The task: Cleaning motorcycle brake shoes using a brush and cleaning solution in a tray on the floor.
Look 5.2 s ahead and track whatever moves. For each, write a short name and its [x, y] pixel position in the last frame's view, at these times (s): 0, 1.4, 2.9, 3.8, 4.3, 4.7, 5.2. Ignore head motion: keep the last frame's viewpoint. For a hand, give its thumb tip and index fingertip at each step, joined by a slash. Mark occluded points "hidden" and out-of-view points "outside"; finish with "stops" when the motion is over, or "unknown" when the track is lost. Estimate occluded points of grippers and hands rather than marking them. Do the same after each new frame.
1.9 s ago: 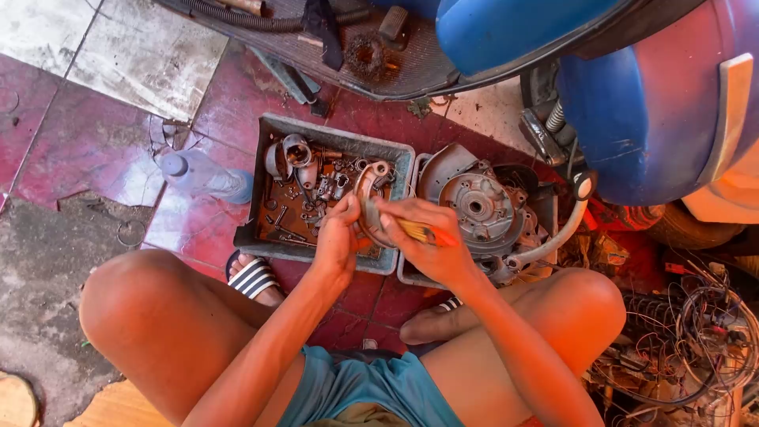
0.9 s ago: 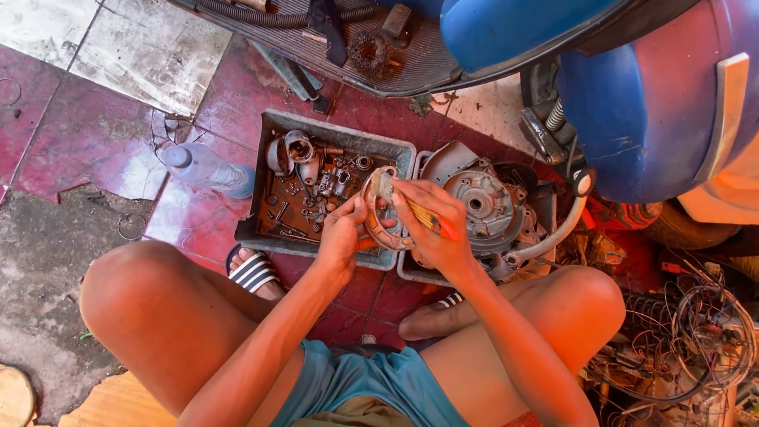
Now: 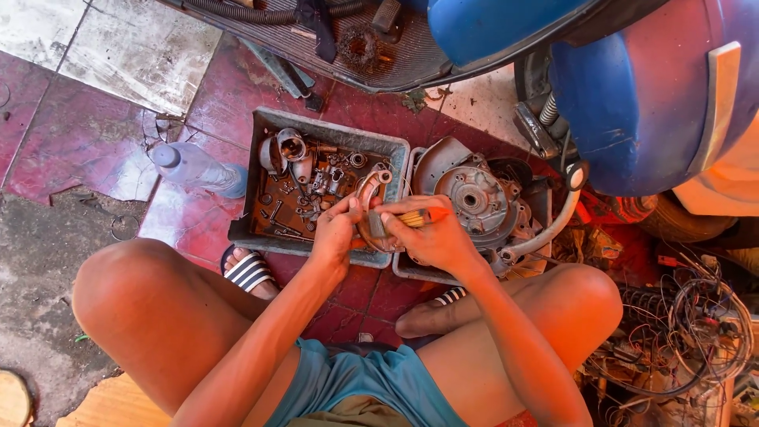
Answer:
wooden paintbrush with red tip: [408, 219] [416, 225] [414, 232] [424, 212] [424, 216] [420, 221] [419, 225]
left hand: [349, 197]/[358, 192] [344, 190]/[345, 180] [356, 194]/[372, 203] [358, 199]/[356, 191] stops
right hand: [386, 219]/[380, 210] [393, 219]/[384, 207] [389, 223]/[378, 210] [402, 200]/[398, 188] [399, 204]/[391, 193] [394, 209]/[388, 198] [397, 216]/[384, 205]

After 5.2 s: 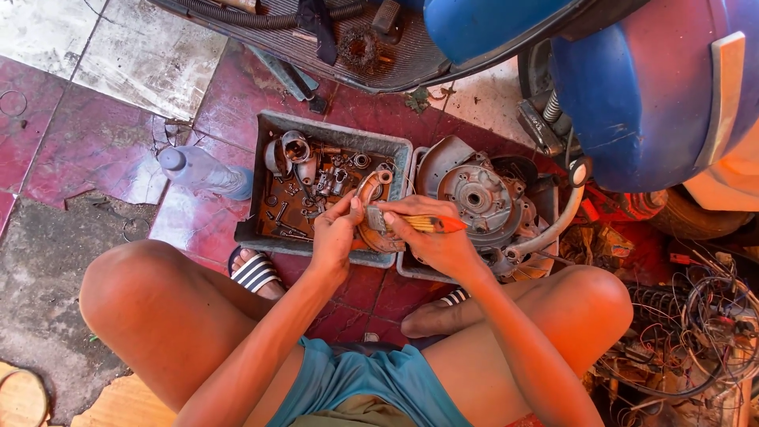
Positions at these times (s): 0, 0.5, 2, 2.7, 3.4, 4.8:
curved metal brake shoe: [365, 213] [361, 214] [400, 230] [386, 232] [383, 225] [372, 223]
wooden paintbrush with red tip: [414, 222] [417, 229] [472, 237] [454, 236] [446, 254] [442, 246]
left hand: [356, 197]/[355, 191] [351, 195]/[351, 188] [397, 205]/[411, 213] [383, 211]/[399, 220] [370, 194]/[391, 192] [361, 195]/[375, 195]
right hand: [391, 214]/[378, 203] [393, 225]/[381, 218] [452, 211]/[446, 196] [427, 214]/[425, 199] [426, 233]/[416, 222] [417, 234]/[404, 230]

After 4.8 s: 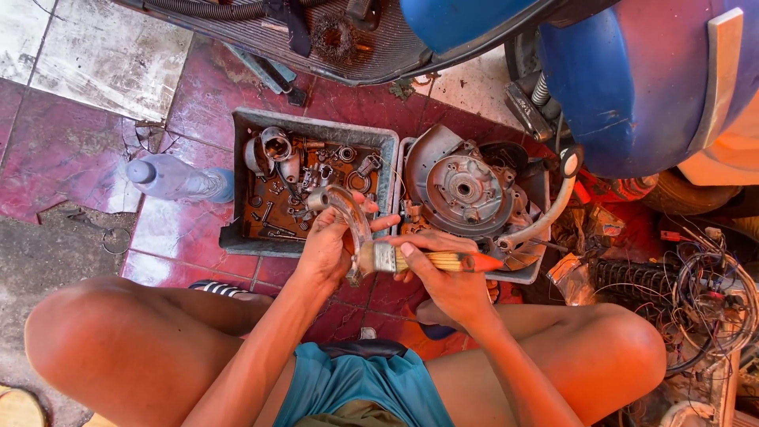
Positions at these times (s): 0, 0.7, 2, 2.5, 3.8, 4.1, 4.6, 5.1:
curved metal brake shoe: [358, 230] [368, 243] [373, 243] [372, 246] [361, 238] [368, 242] [371, 244] [378, 252]
left hand: [345, 201]/[360, 199] [363, 212]/[385, 213] [370, 223]/[386, 232] [365, 221]/[382, 225] [347, 204]/[372, 211] [355, 214]/[375, 223] [364, 214]/[386, 217] [374, 232]/[393, 236]
right hand: [405, 248]/[390, 244] [405, 240]/[392, 233] [406, 241]/[396, 228] [411, 230]/[399, 221] [403, 247]/[391, 245] [410, 237]/[399, 224] [406, 249]/[391, 240] [403, 242]/[394, 228]

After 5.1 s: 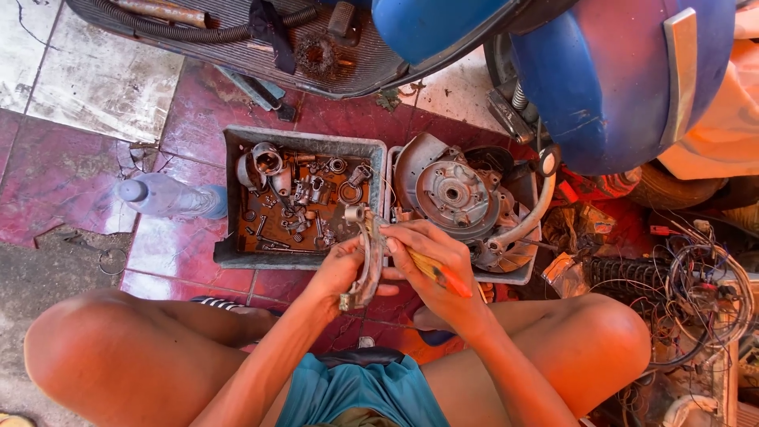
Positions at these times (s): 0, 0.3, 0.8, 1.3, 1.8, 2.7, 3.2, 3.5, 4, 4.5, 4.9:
curved metal brake shoe: [372, 257] [374, 257] [377, 258] [370, 258] [358, 250] [351, 244] [352, 240] [359, 250] [363, 257] [370, 261] [369, 257]
wooden paintbrush with red tip: [425, 264] [427, 266] [430, 268] [425, 264] [416, 270] [416, 276] [414, 276] [418, 270] [418, 268] [428, 273] [422, 278]
left hand: [367, 238]/[386, 241] [369, 243]/[388, 246] [372, 242]/[390, 245] [360, 235]/[379, 235] [350, 221]/[371, 222] [332, 214]/[360, 219] [334, 215]/[362, 222] [350, 217]/[369, 232] [357, 231]/[374, 235] [379, 232]/[388, 232] [365, 233]/[372, 230]
right hand: [391, 245]/[382, 231] [391, 246]/[382, 232] [397, 246]/[387, 231] [395, 245]/[384, 233] [388, 259]/[373, 254] [391, 269]/[376, 263] [388, 269]/[374, 265] [390, 259]/[376, 252] [393, 256]/[376, 245] [399, 257]/[385, 243] [395, 264]/[380, 255]

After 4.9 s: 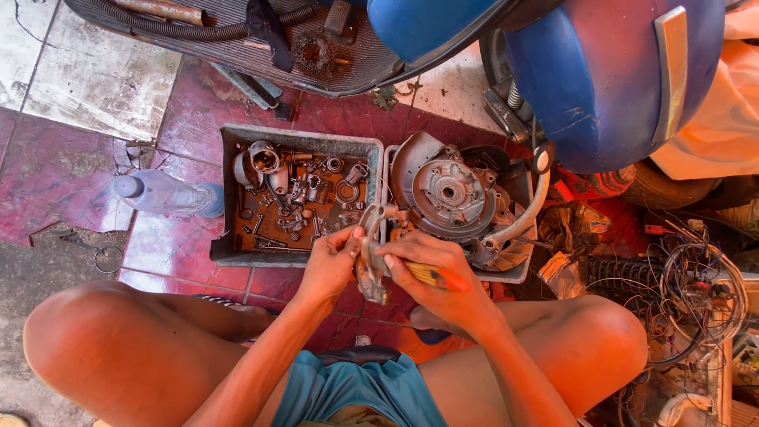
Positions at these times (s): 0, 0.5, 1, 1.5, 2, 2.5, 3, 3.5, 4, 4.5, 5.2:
curved metal brake shoe: [366, 254] [368, 251] [368, 247] [372, 243] [367, 242] [359, 235] [359, 232] [352, 216] [350, 217] [345, 217] [370, 210]
wooden paintbrush with red tip: [419, 272] [416, 271] [424, 252] [429, 241] [415, 257] [412, 266] [407, 273] [388, 303] [400, 293] [401, 253] [434, 263]
left hand: [362, 230]/[369, 227] [364, 228]/[369, 225] [355, 228]/[356, 222] [361, 231]/[363, 221] [357, 229]/[359, 219] [348, 227]/[354, 217] [347, 228]/[352, 220] [339, 226]/[348, 209] [337, 219]/[349, 202] [338, 214]/[343, 202] [290, 211]/[368, 198]
right hand: [392, 259]/[377, 250] [392, 256]/[379, 242] [401, 232]/[390, 222] [412, 221]/[399, 208] [390, 245]/[378, 236] [388, 258]/[372, 254] [377, 263]/[364, 249] [358, 289]/[339, 275] [370, 279]/[362, 235] [396, 238]/[378, 213] [427, 241]/[406, 201]

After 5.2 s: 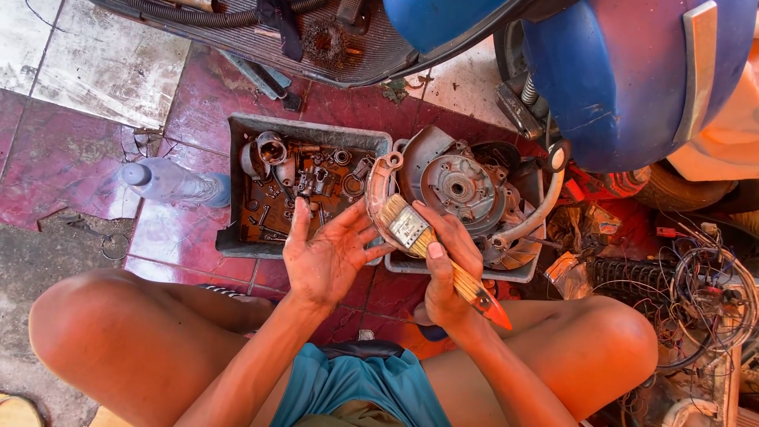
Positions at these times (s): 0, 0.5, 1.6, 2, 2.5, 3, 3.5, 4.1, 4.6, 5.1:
curved metal brake shoe: [378, 204] [382, 203] [390, 205] [390, 206] [377, 210] [382, 233] [385, 239] [377, 236] [380, 245] [380, 245]
wooden paintbrush with red tip: [444, 261] [451, 264] [459, 265] [459, 266] [443, 271] [440, 271] [449, 252] stops
left hand: [297, 203]/[376, 192] [284, 210]/[378, 193] [282, 208]/[386, 191] [283, 208]/[382, 197] [333, 211]/[382, 195] [376, 228]/[382, 209] [380, 233]/[388, 212] [363, 225]/[377, 208] stops
right hand: [437, 237]/[417, 195] [442, 241]/[425, 200] [456, 256]/[435, 210] [456, 256]/[435, 211] [429, 257]/[420, 206] [411, 248]/[407, 236] [428, 225]/[410, 229] [413, 235]/[397, 238] [420, 225]/[410, 218] [417, 230]/[413, 222]

